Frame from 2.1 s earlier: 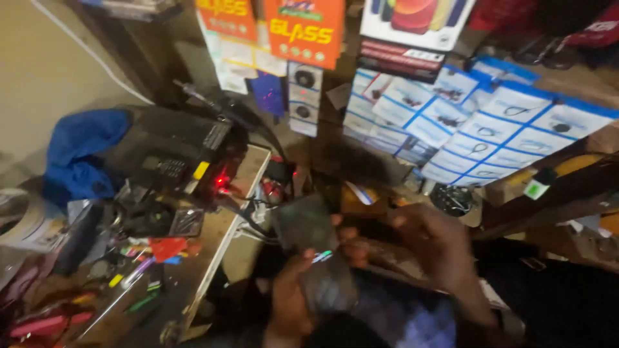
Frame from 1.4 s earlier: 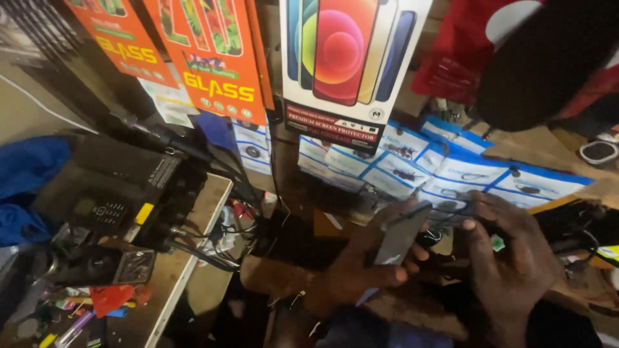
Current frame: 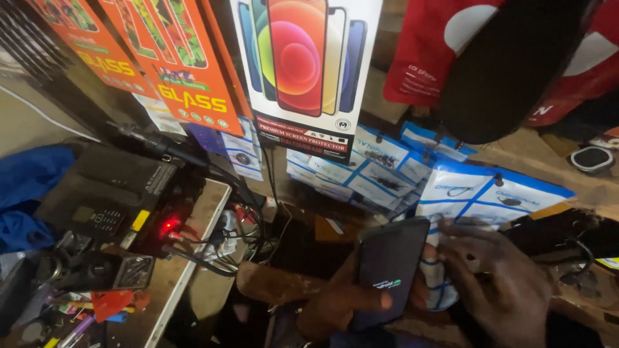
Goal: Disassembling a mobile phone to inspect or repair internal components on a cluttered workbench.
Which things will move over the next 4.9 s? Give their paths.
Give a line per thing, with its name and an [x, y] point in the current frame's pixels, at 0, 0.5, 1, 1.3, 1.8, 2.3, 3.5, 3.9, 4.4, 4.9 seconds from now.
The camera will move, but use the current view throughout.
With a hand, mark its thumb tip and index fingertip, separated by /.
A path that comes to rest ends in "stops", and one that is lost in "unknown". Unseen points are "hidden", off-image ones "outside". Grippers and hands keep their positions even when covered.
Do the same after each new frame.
black smartphone: [389, 273] [387, 269] [369, 268] [375, 274] [364, 270] [273, 318] outside outside outside outside
blue and white sheet of spare-part packets: [474, 217] [469, 212] [465, 217] [467, 214] [460, 209] [471, 256] hidden hidden hidden hidden
left hand: [392, 302]/[431, 252] [392, 297]/[417, 249] [368, 283]/[411, 246] [379, 299]/[412, 244] [373, 294]/[393, 241] [236, 301]/[280, 265] outside outside outside outside
right hand: [441, 253]/[445, 239] [456, 237]/[451, 241] [428, 265]/[435, 222] [443, 249]/[435, 250] [467, 238]/[456, 231] [305, 319]/[307, 305] outside outside outside [179, 202]/[177, 200]

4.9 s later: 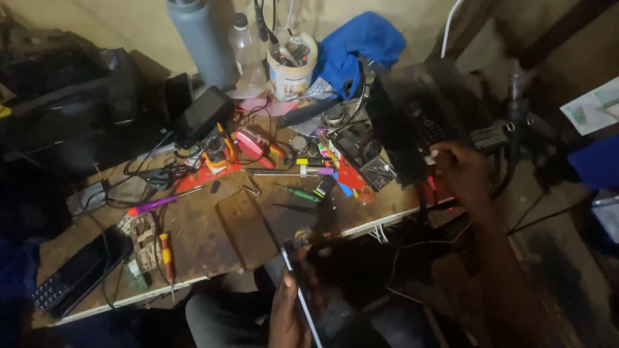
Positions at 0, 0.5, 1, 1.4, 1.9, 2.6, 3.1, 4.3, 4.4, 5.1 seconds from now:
black smartphone: [305, 298] [295, 295] [305, 288] [295, 280] [296, 271] [268, 241] [271, 238] [269, 238] [269, 239] [289, 225]
left hand: [287, 277]/[303, 254] [281, 278]/[299, 257] [304, 281]/[323, 263] [289, 284]/[298, 264] [233, 266]/[238, 263] [234, 233]/[234, 235] [232, 233]/[237, 232] [232, 231]/[236, 235] [232, 231]/[236, 235] [226, 233]/[231, 238]
right hand: [438, 153]/[433, 150] [433, 142]/[428, 136] [357, 243]/[349, 235] [305, 284]/[291, 264] [307, 253]/[309, 234] [262, 231]/[258, 209] [265, 226]/[260, 211] [255, 229]/[259, 211] [258, 231]/[258, 212] [295, 212]/[290, 202]

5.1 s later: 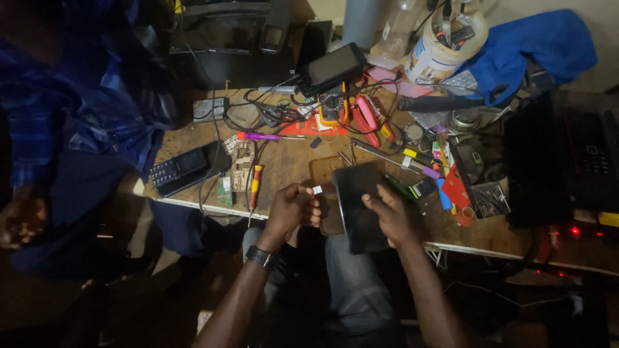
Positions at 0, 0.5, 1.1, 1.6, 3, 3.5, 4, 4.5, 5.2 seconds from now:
black smartphone: [362, 208] [364, 207] [355, 208] [354, 207] [337, 263] [333, 261] [323, 260] [324, 262] [328, 270]
translucent brown phone case: [327, 193] [327, 193] [327, 193] [322, 195] [302, 193] stops
small white SIM card: [316, 189] [319, 184] [315, 188] [293, 197] stops
left hand: [311, 190]/[313, 196] [308, 186]/[310, 181] [307, 188]/[309, 183] [317, 209]/[309, 200] [304, 250]/[296, 248] [324, 250]/[326, 226] [338, 261]/[315, 220] [344, 270]/[319, 222] [347, 276]/[326, 232]
right hand: [374, 199]/[372, 187] [375, 198]/[375, 185] [366, 199]/[367, 185] [348, 194]/[363, 174] [356, 301]/[363, 270] [343, 311]/[354, 284] [368, 317]/[355, 291] [363, 325]/[357, 299] [360, 328]/[347, 312]

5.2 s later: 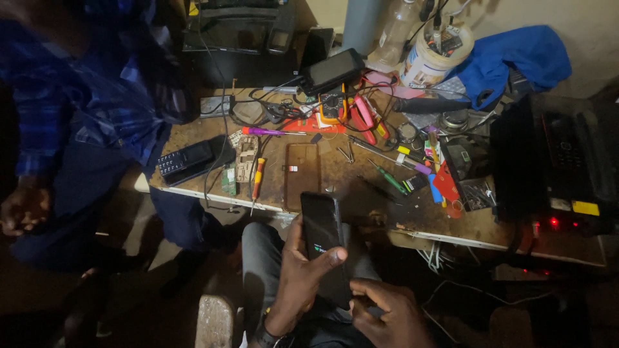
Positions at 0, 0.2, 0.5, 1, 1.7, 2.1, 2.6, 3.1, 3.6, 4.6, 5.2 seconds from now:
black smartphone: [325, 247] [325, 248] [325, 250] [325, 256] [326, 274] [335, 288] [340, 321] [334, 343] [355, 301] [349, 248] [336, 259]
left hand: [343, 247]/[324, 212] [347, 249]/[322, 209] [347, 249]/[318, 208] [347, 257]/[321, 222] [328, 273]/[314, 252] [346, 290]/[322, 266] outside/[331, 292] outside/[322, 315] [362, 327]/[337, 287] [344, 220]/[335, 204] [352, 243]/[312, 208]
right hand: [354, 303]/[342, 289] [355, 303]/[345, 286] [353, 303]/[345, 295] [357, 313]/[351, 305] [352, 300]/[341, 273] [363, 283]/[355, 269] [358, 328]/[357, 320] outside/[334, 312] [366, 282]/[350, 266] [381, 294]/[378, 287] [370, 314]/[365, 303]

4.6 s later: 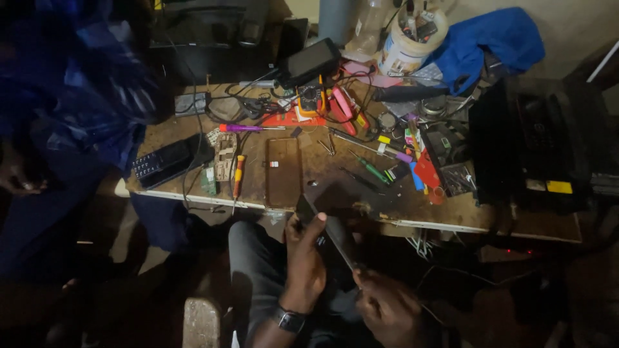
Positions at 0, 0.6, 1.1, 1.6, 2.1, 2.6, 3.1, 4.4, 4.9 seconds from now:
black smartphone: [331, 242] [320, 253] [323, 267] [320, 264] [334, 278] [349, 309] [347, 311] [326, 253] [321, 250]
left hand: [324, 214]/[316, 199] [333, 237]/[293, 204] [315, 241]/[296, 216] [326, 254]/[300, 222] [358, 292]/[312, 241] [372, 329]/[338, 265] [366, 334]/[333, 270] [351, 274]/[322, 236] [335, 262]/[312, 221]
right hand: [364, 285]/[361, 279] [356, 305]/[351, 295] [346, 285]/[343, 277] [345, 274]/[345, 268] [365, 279]/[356, 264] [377, 318]/[383, 312] [365, 300]/[364, 294] [367, 280]/[356, 261] [358, 265]/[347, 245]

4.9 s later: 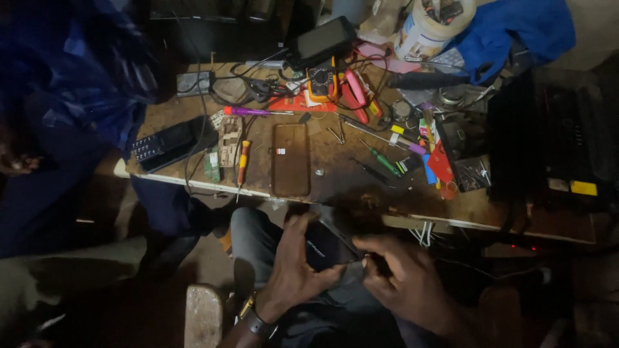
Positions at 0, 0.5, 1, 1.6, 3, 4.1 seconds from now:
black smartphone: [329, 246] [331, 261] [340, 285] [346, 294] [347, 306] [337, 278]
left hand: [343, 259]/[321, 216] [340, 279]/[319, 233] [349, 308]/[334, 250] [359, 318]/[336, 266] [348, 322]/[352, 316] [359, 305]/[333, 248]
right hand: [367, 263]/[357, 242] [372, 281]/[366, 271] [366, 305]/[361, 287] [375, 307]/[376, 299] [380, 343]/[374, 323] [384, 145]/[379, 131]

